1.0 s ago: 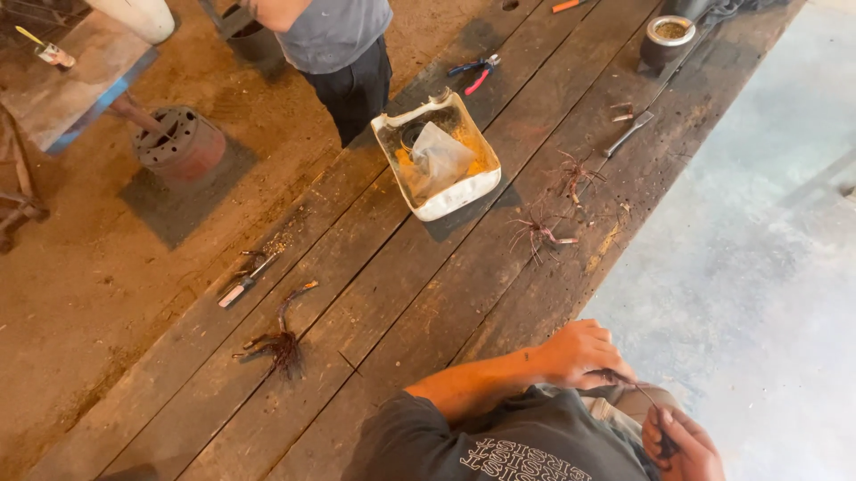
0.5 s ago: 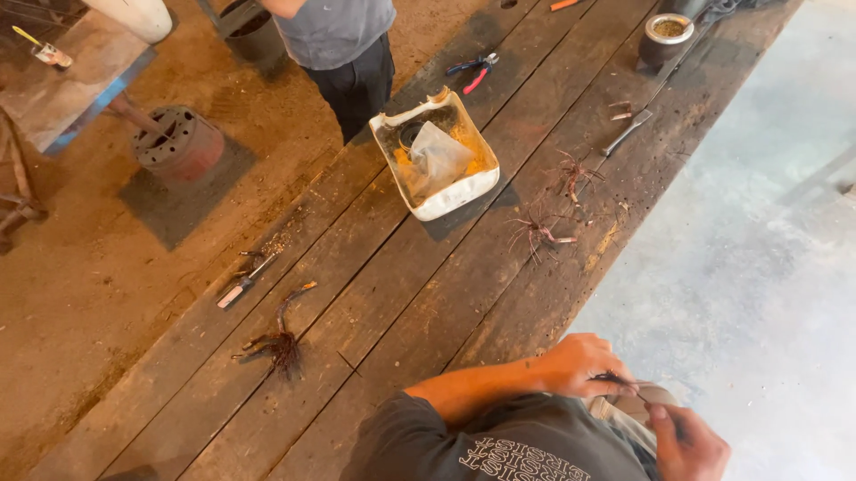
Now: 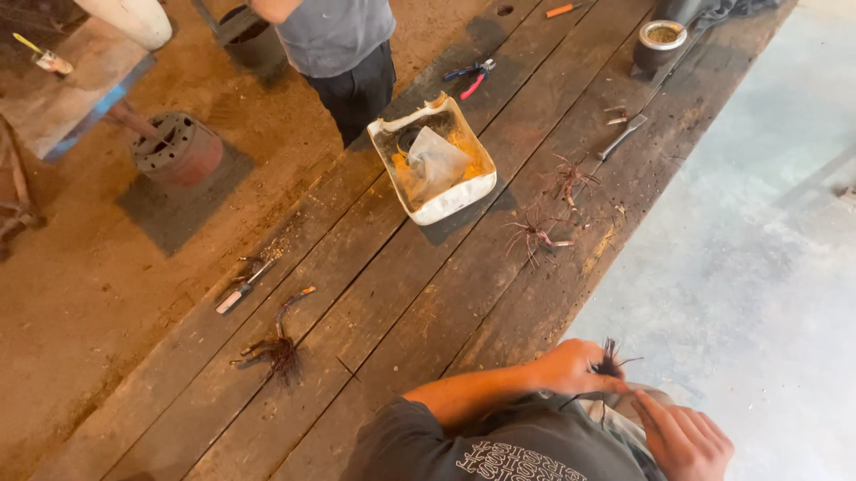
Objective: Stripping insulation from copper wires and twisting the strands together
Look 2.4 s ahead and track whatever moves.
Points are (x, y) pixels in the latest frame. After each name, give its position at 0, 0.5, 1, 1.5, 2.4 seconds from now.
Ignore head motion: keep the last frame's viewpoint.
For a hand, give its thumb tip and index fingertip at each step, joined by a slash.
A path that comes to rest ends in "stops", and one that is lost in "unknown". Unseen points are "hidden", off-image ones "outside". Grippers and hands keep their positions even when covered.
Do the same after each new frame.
bundle of copper wires: (609, 366) (602, 357) (606, 352) (622, 386) (623, 384)
left hand: (626, 389)/(622, 382) (616, 370)/(620, 367) (622, 371)/(619, 357) (623, 409)/(618, 389) (621, 402)/(626, 393)
right hand: (637, 395)/(643, 392) (650, 391)/(638, 391) (659, 393)/(646, 391) (628, 397)/(632, 404) (629, 394)/(635, 389)

